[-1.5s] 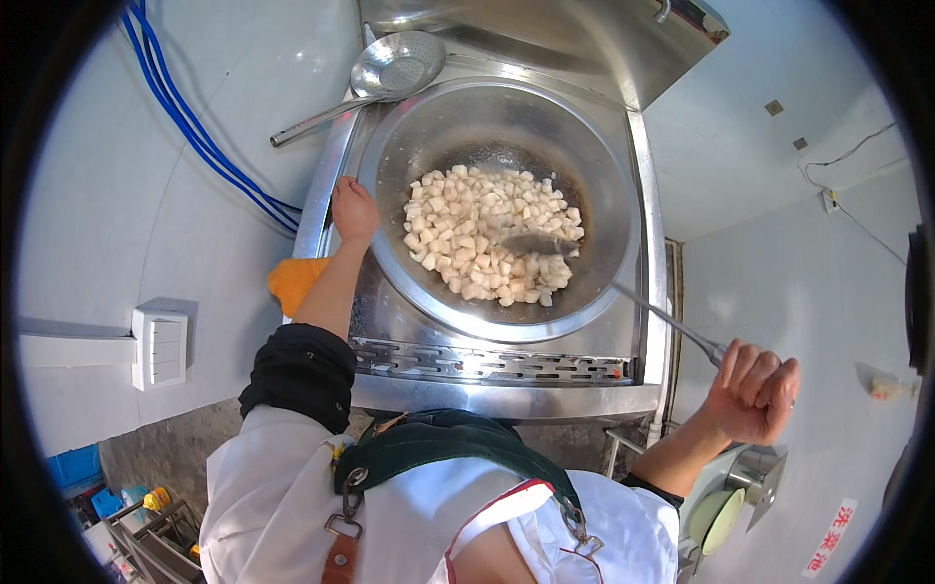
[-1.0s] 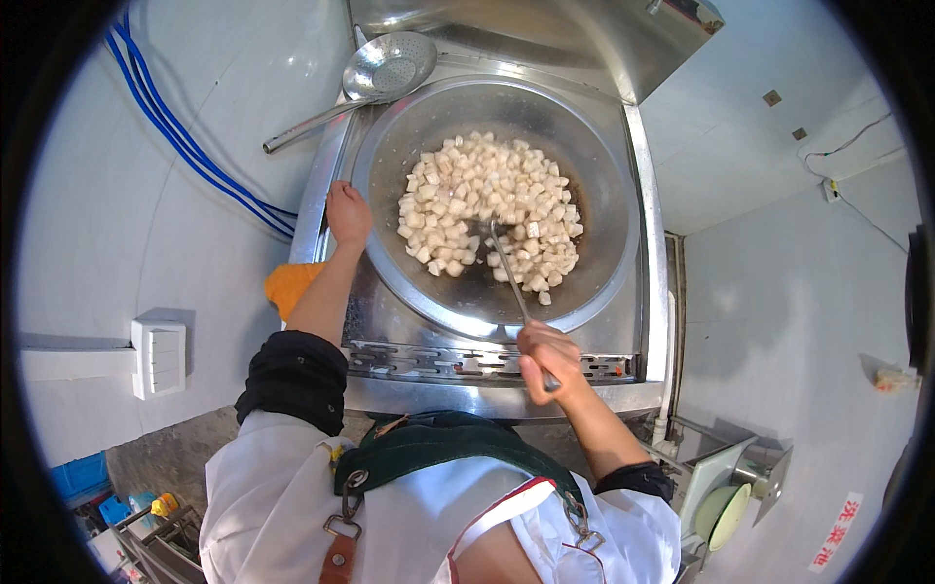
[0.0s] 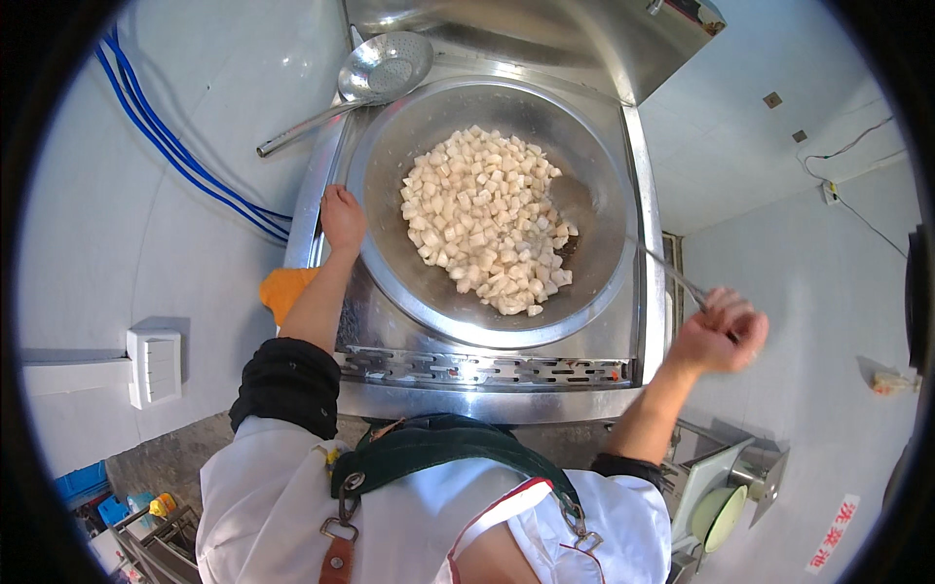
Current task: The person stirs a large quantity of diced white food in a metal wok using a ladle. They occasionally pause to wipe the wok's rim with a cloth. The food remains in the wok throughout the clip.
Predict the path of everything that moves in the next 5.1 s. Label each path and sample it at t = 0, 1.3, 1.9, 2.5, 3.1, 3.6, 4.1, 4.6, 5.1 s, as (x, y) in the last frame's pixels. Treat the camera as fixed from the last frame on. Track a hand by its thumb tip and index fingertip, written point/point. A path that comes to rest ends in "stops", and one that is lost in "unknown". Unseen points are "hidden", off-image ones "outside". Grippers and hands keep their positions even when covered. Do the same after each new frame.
long-handled metal ladle: (643, 250) (582, 178) (550, 240) (590, 340) (533, 249) (628, 290) (572, 197) (590, 247) (550, 185)
right hand: (758, 314)/(733, 333) (680, 203)/(672, 218) (691, 263)/(690, 276) (707, 418)/(703, 427) (525, 332)/(534, 338) (764, 353)/(740, 370) (664, 236)/(654, 251) (729, 292)/(718, 315) (655, 206)/(651, 223)

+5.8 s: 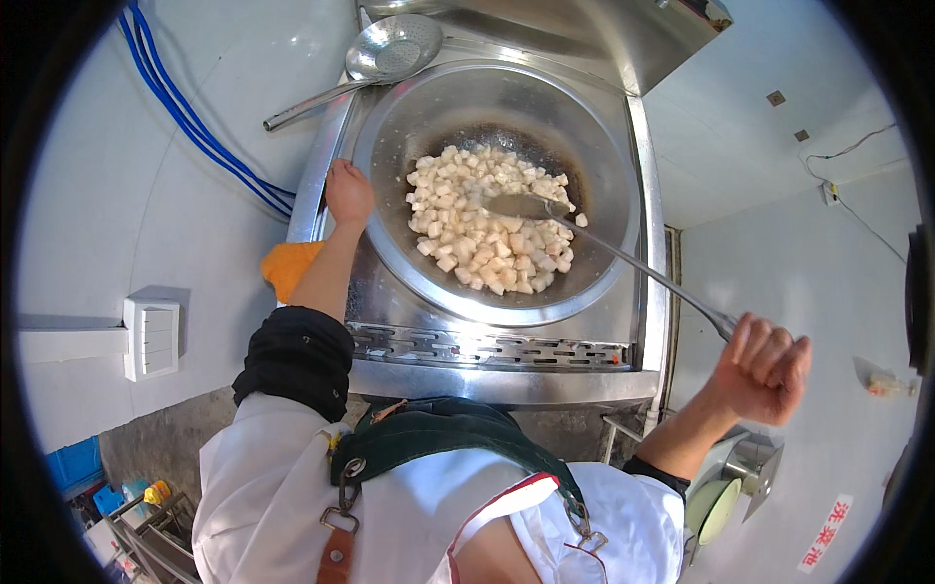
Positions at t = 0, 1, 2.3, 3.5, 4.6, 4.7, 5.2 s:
long-handled metal ladle: (622, 255) (539, 211) (532, 237) (576, 195) (535, 192) (546, 216) (652, 317)
right hand: (797, 364)/(778, 375) (579, 253)/(577, 270) (508, 318)/(526, 323) (656, 229)/(649, 245) (652, 202)/(650, 227) (671, 228)/(670, 252) (816, 416)/(799, 423)

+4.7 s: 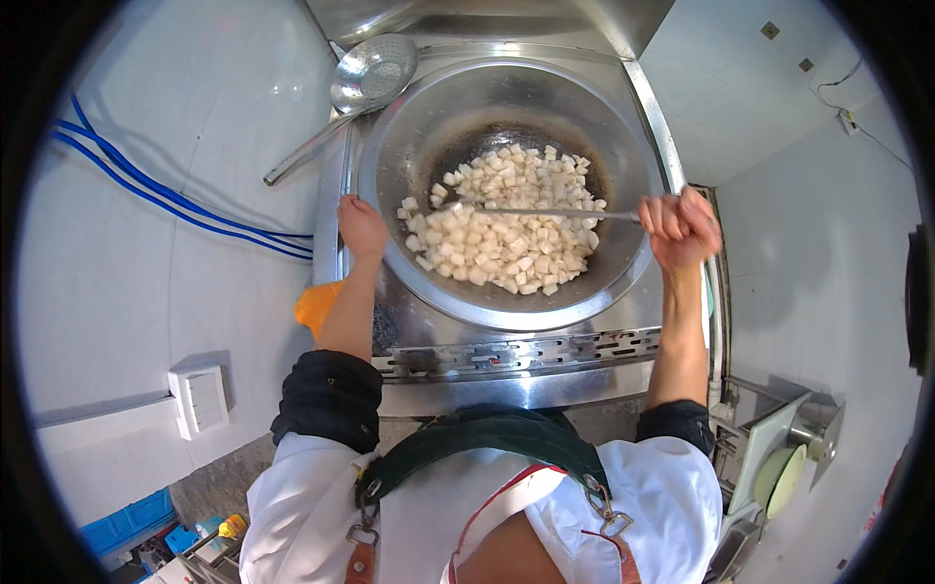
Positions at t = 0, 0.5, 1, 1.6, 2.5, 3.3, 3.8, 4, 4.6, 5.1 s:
long-handled metal ladle: (555, 213) (675, 311) (519, 245) (653, 270) (608, 301) (536, 230) (657, 218) (653, 155) (593, 213) (614, 170)
right hand: (688, 201)/(693, 227) (859, 410)/(843, 416) (528, 315)/(546, 328) (807, 339)/(779, 367) (828, 316)/(800, 354) (533, 307)/(550, 316) (806, 256)/(787, 285) (750, 188)/(732, 211) (718, 217)/(718, 244) (714, 197)/(703, 221)

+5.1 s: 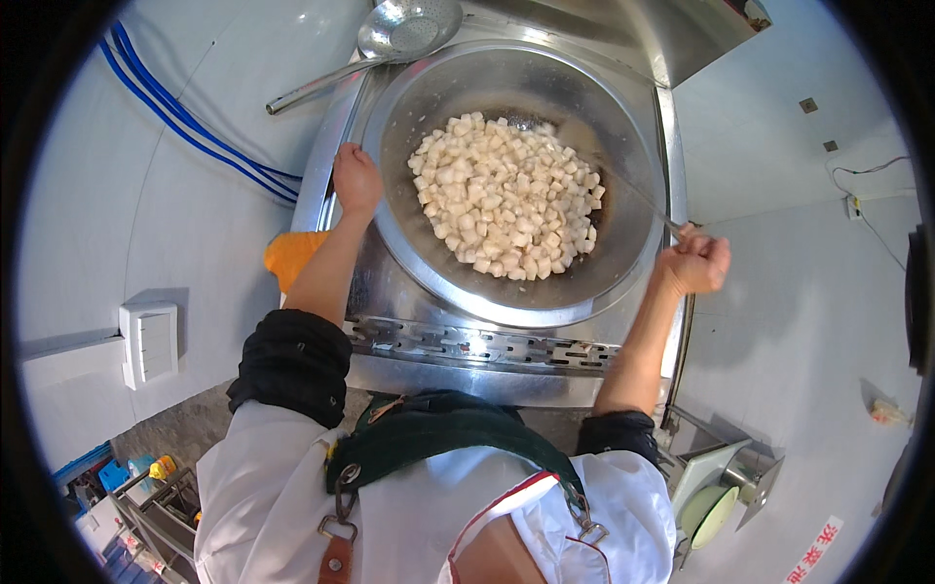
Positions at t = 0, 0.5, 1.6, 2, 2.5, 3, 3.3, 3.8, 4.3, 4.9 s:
long-handled metal ladle: (631, 188) (584, 262) (557, 225) (671, 278) (600, 287) (568, 236) (646, 289) (610, 173) (584, 243) (590, 182)
right hand: (719, 242)/(704, 261) (696, 354)/(679, 374) (566, 295)/(573, 307) (791, 385)/(771, 400) (645, 373)/(659, 384) (576, 321)/(584, 335) (772, 368)/(740, 385) (698, 217)/(685, 231) (736, 290)/(723, 313) (651, 226)/(636, 233)

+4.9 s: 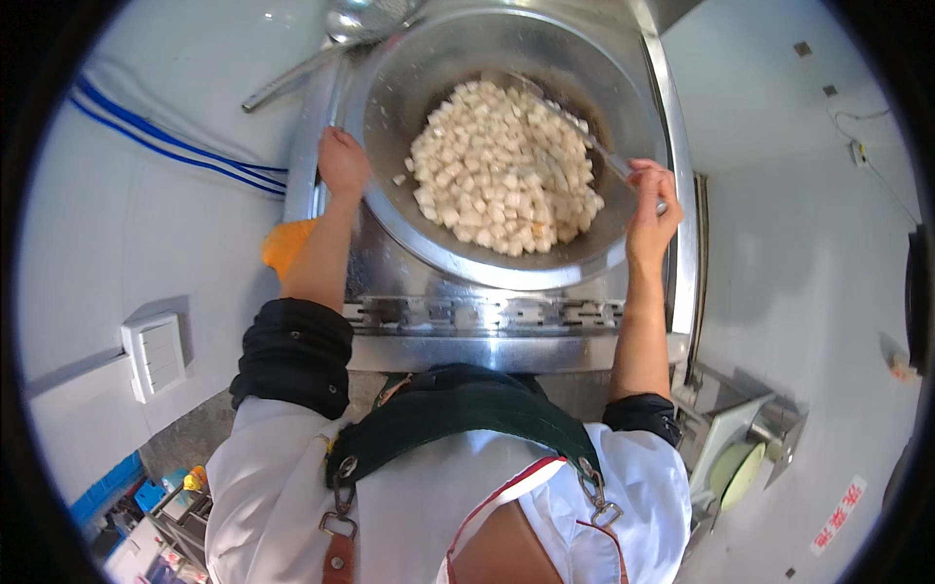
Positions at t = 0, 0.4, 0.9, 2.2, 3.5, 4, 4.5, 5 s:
long-handled metal ladle: (584, 136) (616, 165) stops
orange cloth: (285, 245) (285, 245) (285, 245) (285, 245) (285, 245) (285, 245) (285, 245) (296, 261)
left hand: (340, 132)/(339, 131) (333, 130)/(329, 126) (332, 129)/(330, 127) (336, 130)/(335, 129) (341, 128)/(337, 128) (340, 128)/(338, 128) (346, 130)/(341, 127) (282, 250)/(275, 239)
right hand: (651, 173)/(637, 182) (678, 280)/(680, 274) (608, 323)/(615, 316) (609, 321)/(622, 316) (534, 317)/(530, 306) (465, 322)/(467, 311) (527, 254)/(547, 209) (529, 279)/(523, 288)

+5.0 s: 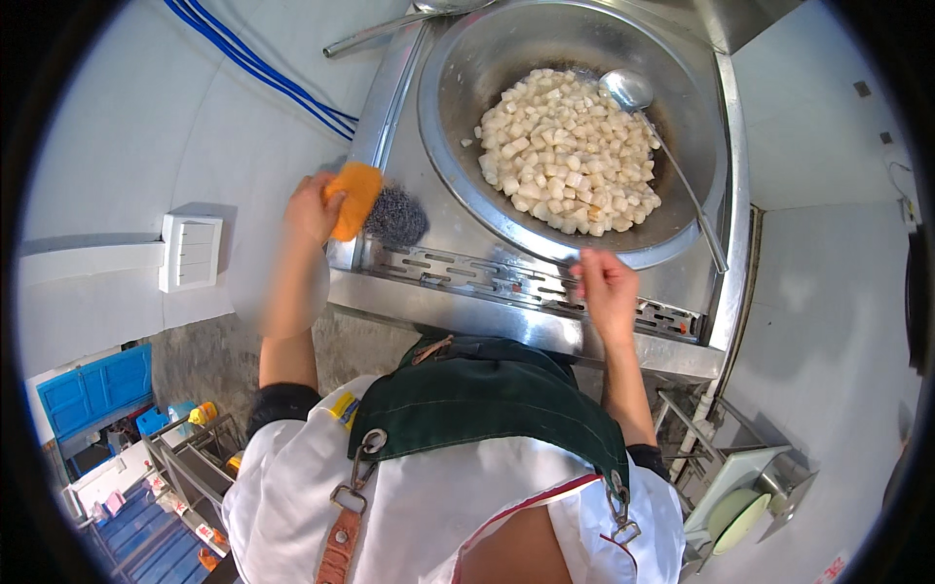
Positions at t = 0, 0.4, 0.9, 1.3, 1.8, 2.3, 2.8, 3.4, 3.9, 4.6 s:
orange cloth: (352, 199) (493, 252) (703, 335) (697, 308) (636, 292) (478, 252) (426, 241) (427, 209) (404, 220) (461, 240)
steel wool scourer: (394, 218) (394, 218) (403, 207) (400, 146) stops
left hand: (340, 188)/(335, 177) (489, 254)/(485, 239) (402, 226)/(411, 212) (376, 203)/(382, 183) (471, 215)/(438, 169) (432, 203)/(426, 168) (360, 236)/(367, 215) stops
right hand: (579, 256)/(571, 265) (490, 262)/(489, 233) (701, 317)/(708, 317) (695, 298)/(700, 288) (641, 303)/(648, 282) (503, 276)/(490, 256) (453, 257)/(447, 241) (436, 231)/(433, 210) (427, 232)/(405, 216) (472, 257)/(467, 249)

